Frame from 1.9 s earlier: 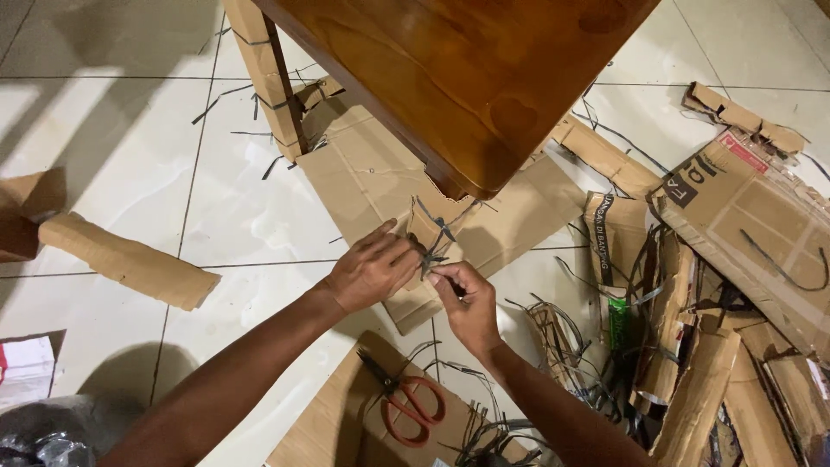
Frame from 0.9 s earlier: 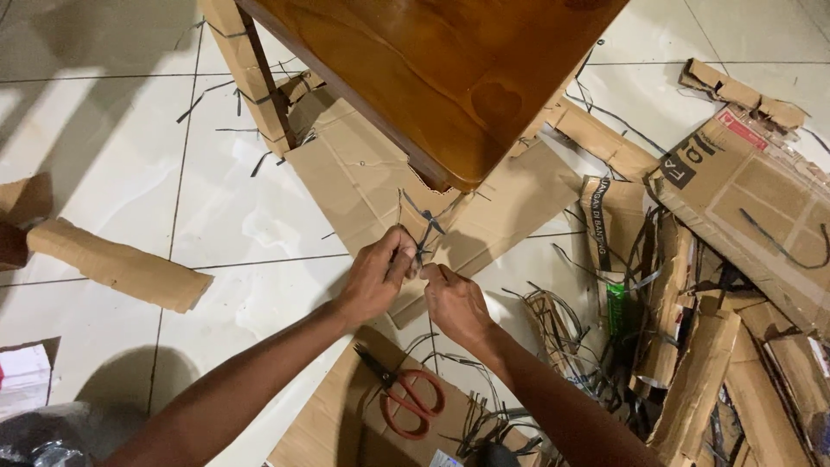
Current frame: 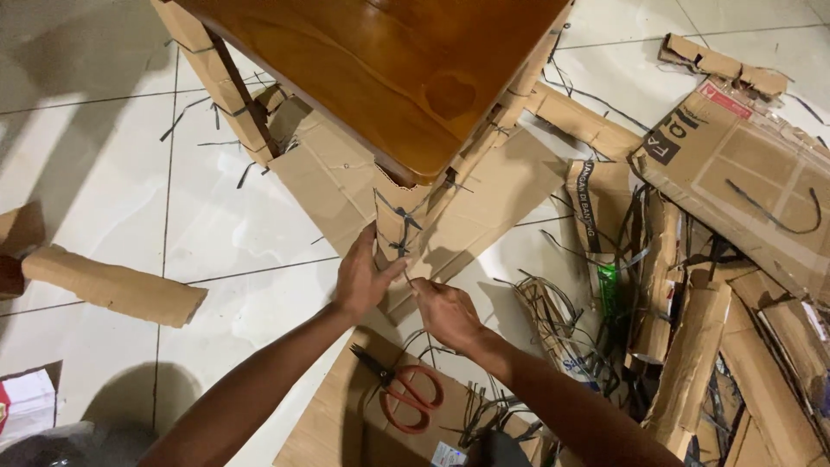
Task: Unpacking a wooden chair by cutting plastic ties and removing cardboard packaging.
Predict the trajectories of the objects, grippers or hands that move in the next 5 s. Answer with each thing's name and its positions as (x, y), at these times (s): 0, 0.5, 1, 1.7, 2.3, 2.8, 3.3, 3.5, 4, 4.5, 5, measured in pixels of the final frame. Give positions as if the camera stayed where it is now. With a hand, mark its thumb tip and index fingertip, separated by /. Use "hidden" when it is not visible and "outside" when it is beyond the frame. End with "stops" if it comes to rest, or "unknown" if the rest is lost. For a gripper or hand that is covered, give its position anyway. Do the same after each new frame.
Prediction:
dark plastic tie string: hidden hidden hidden hidden (574, 293) (541, 325) (496, 292) (482, 275) (482, 301) (466, 307) (507, 328)
knotted black plastic tie: (401, 248) (407, 223) stops
left hand: (411, 263)/(380, 222) (415, 262)/(389, 227) (409, 261)/(389, 233) (416, 255)/(381, 235) (475, 321)/(474, 317) (532, 338)/(530, 336) (491, 284)/(499, 285) (455, 263)/(466, 264) (474, 291)/(482, 292) (442, 275)/(450, 275) (481, 283)/(490, 283)
right hand: (419, 294)/(414, 292) (474, 302)/(466, 302) (535, 280)/(532, 274) (549, 285)/(545, 283) (580, 310)/(580, 304) (553, 341)/(551, 335) (521, 338)/(519, 337) (534, 329)/(529, 329) (498, 312)/(495, 303) (494, 336)/(489, 346) (556, 349)/(550, 360)

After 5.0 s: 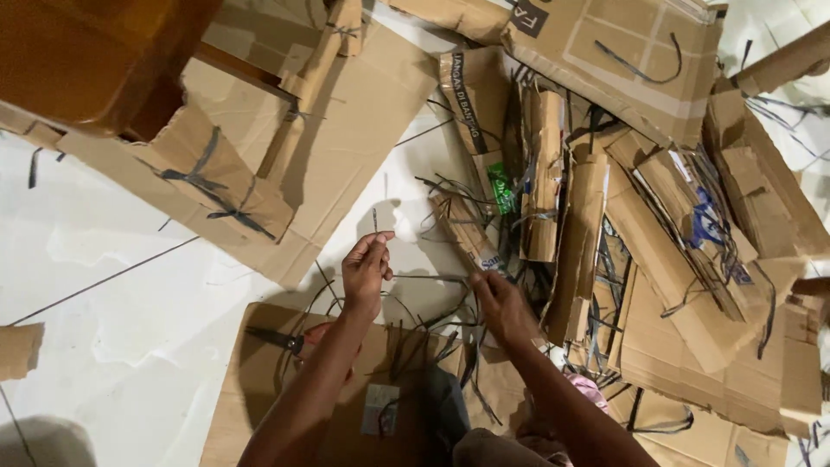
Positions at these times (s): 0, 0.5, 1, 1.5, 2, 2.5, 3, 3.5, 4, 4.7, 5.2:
dark plastic tie string: (421, 276) (370, 269) (363, 239) (301, 219) (289, 256) (282, 261) (276, 255) (281, 261) (287, 274) (274, 266) (280, 266)
left hand: (381, 238)/(391, 235) (359, 244)/(370, 238) (299, 256)/(275, 255) (297, 227)/(256, 204) (297, 233)/(266, 206) (277, 256)/(261, 206) (245, 224)/(256, 222) (230, 241)/(242, 239) (248, 267)/(256, 270) (270, 266)/(269, 265) (282, 267)/(287, 268)
right hand: (474, 281)/(472, 290) (383, 277)/(377, 262) (387, 250)/(381, 252) (312, 231)/(301, 214) (277, 253)/(281, 207) (274, 259)/(282, 230) (280, 254)/(282, 223) (302, 255)/(309, 232) (322, 276)/(312, 268) (302, 282)/(295, 277) (301, 288)/(295, 279)

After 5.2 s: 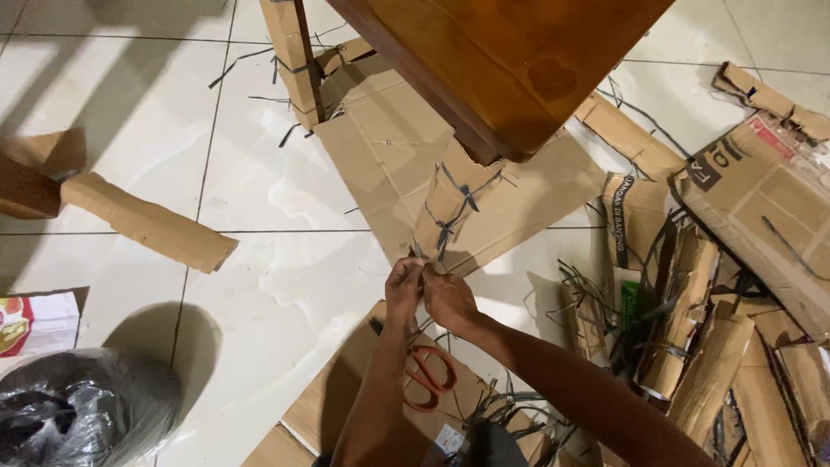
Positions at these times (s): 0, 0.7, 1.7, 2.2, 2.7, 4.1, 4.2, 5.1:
right hand: (428, 285)/(423, 277) (436, 263)/(433, 262) (436, 276)/(436, 270) (438, 278)/(433, 274) (437, 278)/(432, 270) (437, 266)/(433, 264) stops

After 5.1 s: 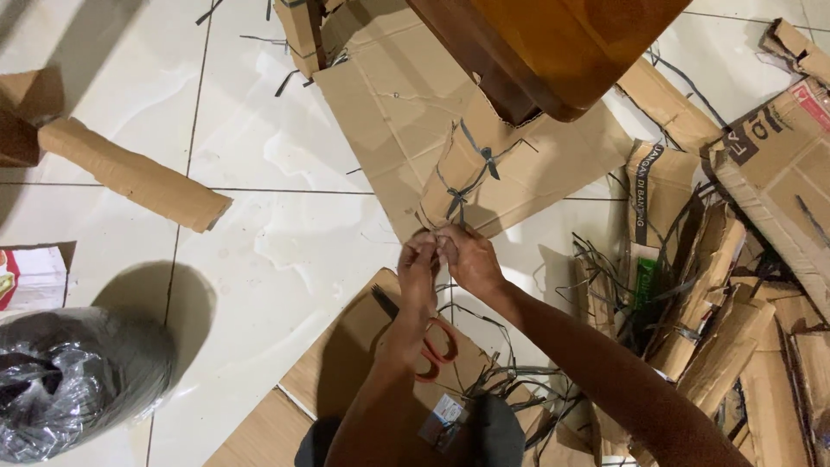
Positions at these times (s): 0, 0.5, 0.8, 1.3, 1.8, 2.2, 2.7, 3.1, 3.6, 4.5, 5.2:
left hand: (434, 239)/(429, 240) (432, 238)/(431, 241) (428, 235)/(428, 240) (420, 226)/(421, 235) (419, 219)/(421, 227) (421, 214)/(424, 221) (420, 218)/(422, 222) (421, 215)/(425, 222) (434, 232)/(436, 235) (421, 230)/(425, 235) (433, 240)/(433, 243)
right hand: (445, 239)/(439, 236) (441, 241)/(437, 236) (447, 242)/(444, 239) (460, 229)/(458, 231) (455, 236)/(451, 238) (446, 238)/(446, 245) (457, 230)/(455, 233) (456, 222)/(454, 228) (456, 220)/(450, 223) (444, 258)/(441, 249) (446, 244)/(442, 232)

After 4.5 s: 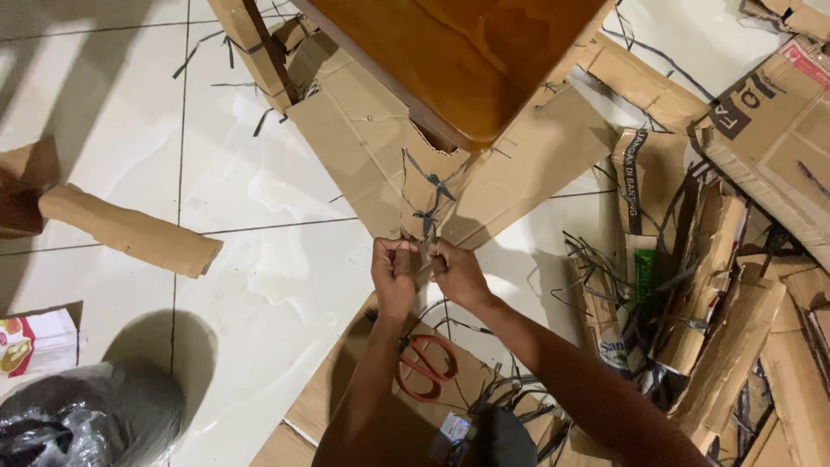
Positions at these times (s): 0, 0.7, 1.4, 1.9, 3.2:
left hand: (401, 244)/(405, 248) (413, 253)/(414, 256) (422, 252)/(421, 253) (418, 243)/(416, 243) (424, 255)/(427, 245)
right hand: (432, 267)/(428, 259) (431, 253)/(426, 242) (432, 243)/(429, 242) stops

